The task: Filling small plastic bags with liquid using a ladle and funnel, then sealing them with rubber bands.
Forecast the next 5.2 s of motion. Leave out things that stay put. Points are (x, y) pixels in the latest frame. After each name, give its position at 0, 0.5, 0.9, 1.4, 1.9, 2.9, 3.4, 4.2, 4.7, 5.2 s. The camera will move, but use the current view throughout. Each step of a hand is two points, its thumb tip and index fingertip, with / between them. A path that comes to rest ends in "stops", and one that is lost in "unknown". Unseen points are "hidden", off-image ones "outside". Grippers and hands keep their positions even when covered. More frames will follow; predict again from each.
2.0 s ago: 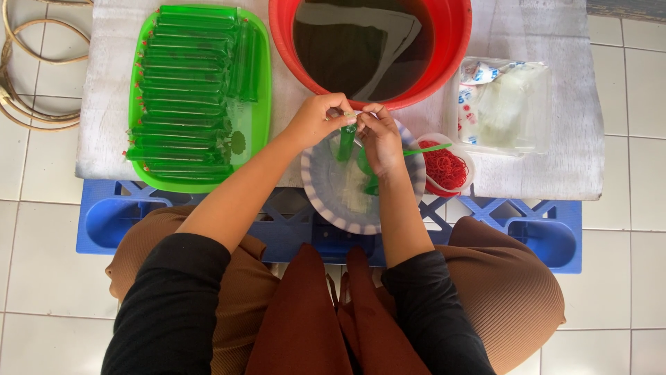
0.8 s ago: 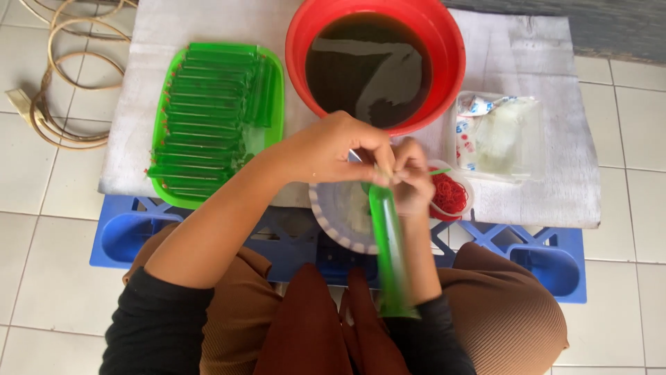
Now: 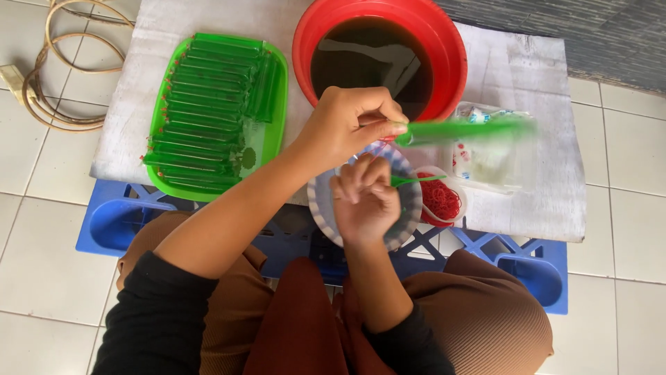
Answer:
filled green plastic tube bag: (463, 130) (454, 195) (383, 155) (348, 178) (352, 173) (359, 180) (361, 174) (352, 181) stops
red rubber band: hidden hidden (410, 135) (384, 144) (374, 152) hidden hidden hidden hidden (352, 152)
left hand: (401, 128)/(398, 125) (400, 131)/(396, 123) (387, 141)/(385, 137) (363, 153)/(361, 148) (359, 151)/(354, 147) (365, 171)/(360, 175) (368, 160)/(365, 160) (348, 170)/(341, 174) (353, 157)/(348, 166) (351, 161)/(359, 146)
right hand: (373, 186)/(369, 187) (373, 180)/(369, 186) (411, 154)/(428, 127) (372, 155)/(390, 135) (356, 159)/(377, 133) (362, 176)/(368, 165) (371, 169)/(368, 164) (360, 174)/(359, 174) stops

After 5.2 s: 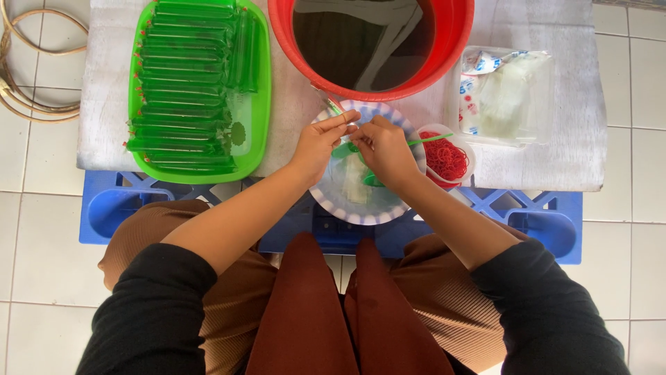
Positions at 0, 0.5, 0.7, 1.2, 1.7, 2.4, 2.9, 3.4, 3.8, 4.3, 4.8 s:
red rubber band: (344, 119) (346, 119) (345, 120) (347, 128) (353, 134) hidden hidden hidden hidden hidden hidden
left hand: (345, 128)/(352, 111) (350, 129)/(355, 111) (346, 130)/(355, 114) (350, 127)/(353, 120) (358, 142)/(361, 133) (357, 139)/(357, 136) (357, 132)/(355, 128) (367, 148)/(361, 133) (357, 138)/(352, 133) (357, 138)/(354, 134) (365, 144)/(359, 139)
right hand: (357, 141)/(355, 140) (356, 142)/(354, 140) (356, 144)/(352, 141) (357, 145)/(351, 143) (361, 143)/(361, 129) (359, 129)/(364, 133) (373, 133)/(365, 125) (364, 125)/(362, 123) (354, 132)/(358, 122) (356, 131)/(360, 129) (365, 133)/(366, 130)

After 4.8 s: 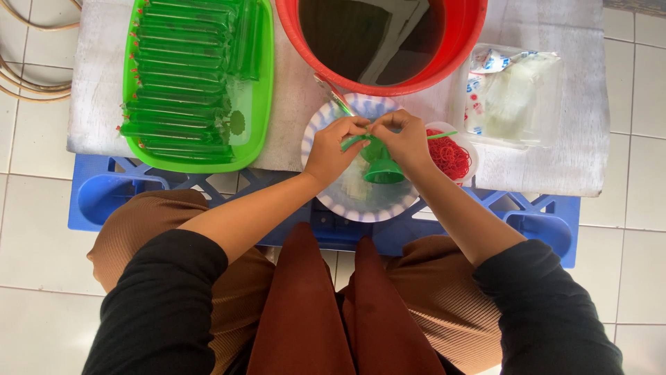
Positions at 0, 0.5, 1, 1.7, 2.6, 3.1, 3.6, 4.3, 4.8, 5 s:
filled green plastic tube bag: (353, 142) (346, 138) (274, 139) (238, 118) stops
green plastic funnel: (384, 171) (384, 171) (384, 171) (384, 171) (418, 184) (393, 179) (409, 141) (418, 110) (419, 111) (412, 116)
clear plastic tube bag: hidden hidden hidden (346, 133) (357, 157) (358, 141) (370, 154) (367, 137) (368, 136) (367, 142)
left hand: (370, 140)/(364, 134) (350, 121)/(349, 109) (226, 57)/(222, 39) (268, 118)/(271, 102) (357, 162)/(357, 159) (310, 144)/(337, 108) (370, 146)/(375, 141) (371, 137)/(366, 133) (366, 126)/(368, 135) (366, 128)/(368, 139)
right hand: (370, 128)/(370, 125) (366, 150)/(362, 120) (273, 152)/(274, 140) (364, 162)/(365, 167) (411, 167)/(401, 163) (383, 165)/(376, 160) (413, 125)/(406, 120) (424, 106)/(420, 103) (422, 106)/(417, 105) (414, 106)/(411, 102)

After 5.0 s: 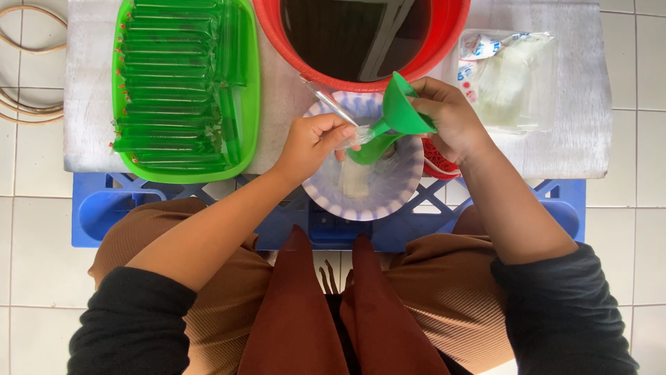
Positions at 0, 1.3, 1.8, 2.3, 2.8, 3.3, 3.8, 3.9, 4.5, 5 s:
green plastic funnel: (401, 109) (345, 80) (307, 35) (312, 37) (341, 54) (342, 53) (338, 51) (341, 55) (349, 58) (340, 49)
green plastic ladle: (371, 149) (371, 145) (387, 38) (374, 43) (373, 4) (397, 10) (378, 39) (378, 22) outside (392, 51)
clear plastic tube bag: (355, 140) (332, 129) (320, 97) (320, 98) (332, 111) (330, 108) (327, 111) (328, 114) (331, 117) (327, 111)
left hand: (353, 126)/(356, 136) (343, 107)/(339, 94) (318, 67)/(312, 59) (322, 68)/(315, 61) (340, 84)/(334, 73) (337, 87)/(333, 74) (337, 86)/(329, 77) (337, 90)/(333, 77) (344, 91)/(337, 80) (340, 81)/(332, 73)
right hand: (401, 99)/(398, 95) (402, 141)/(392, 130) (423, 53)/(413, 38) (397, 53)/(389, 45) (419, 11)/outside (444, 26)/(420, 16) (404, 48)/(396, 39) (412, 32)/(406, 20) outside (411, 54)/(401, 60)

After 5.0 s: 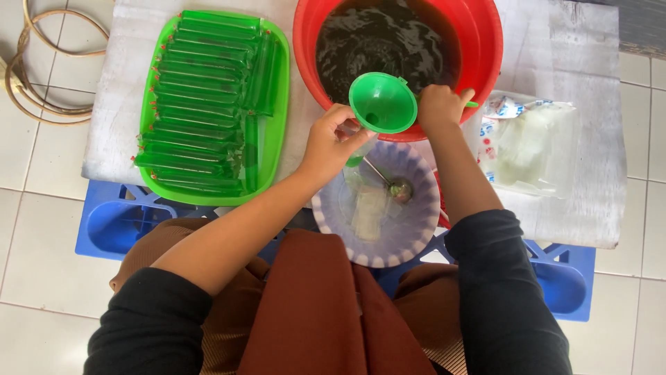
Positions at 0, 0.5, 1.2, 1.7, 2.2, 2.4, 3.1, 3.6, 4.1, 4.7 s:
green plastic funnel: (382, 103) (382, 97) (378, 97) (381, 93) (380, 81) (379, 81) (382, 81) (381, 80) (383, 81) (390, 86)
green plastic ladle: (420, 97) (437, 44) (415, 93) (413, 58) (415, 35) (421, 50) (419, 33) (427, 27) (406, 105) (421, 47)
left hand: (376, 130)/(368, 121) (375, 126)/(370, 118) (370, 127)/(367, 116) (375, 122)/(371, 111) (377, 109)/(372, 101) (375, 110)/(370, 102) (376, 109)/(373, 99) (376, 109)/(374, 98) (381, 109)/(373, 99) (383, 112)/(381, 101)
right hand: (438, 103)/(428, 106) (481, 62)/(471, 49) (440, 98)/(435, 94) (447, 76)/(437, 65) (468, 45)/(447, 29) (470, 74)/(445, 52) (460, 55)/(444, 42) (481, 41)/(457, 17) (435, 102)/(421, 100) (477, 50)/(459, 42)

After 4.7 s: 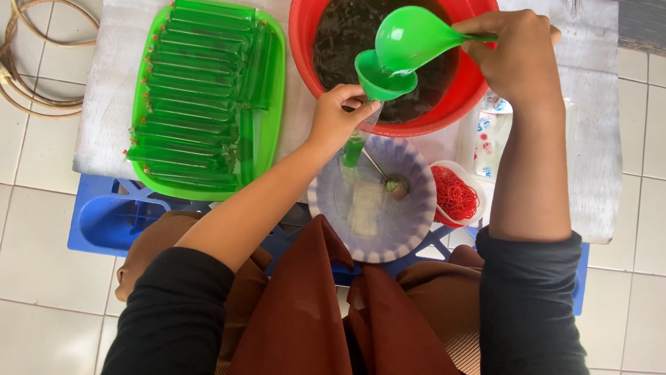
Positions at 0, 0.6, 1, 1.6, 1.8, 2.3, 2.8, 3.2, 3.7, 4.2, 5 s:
green plastic ladle: (416, 39) (404, 99) (421, 34) (427, 45) (405, 101) (421, 30) (433, 25) (415, 90) (416, 43) (421, 85) (432, 24)
right hand: (472, 42)/(454, 33) (435, 98)/(423, 99) (458, 52)/(450, 42) (472, 62)/(455, 49) (437, 98)/(426, 100) (460, 45)/(456, 35) (485, 43)/(467, 27) (439, 91)/(423, 88) (469, 48)/(454, 39) (448, 96)/(446, 87) (492, 38)/(472, 20)

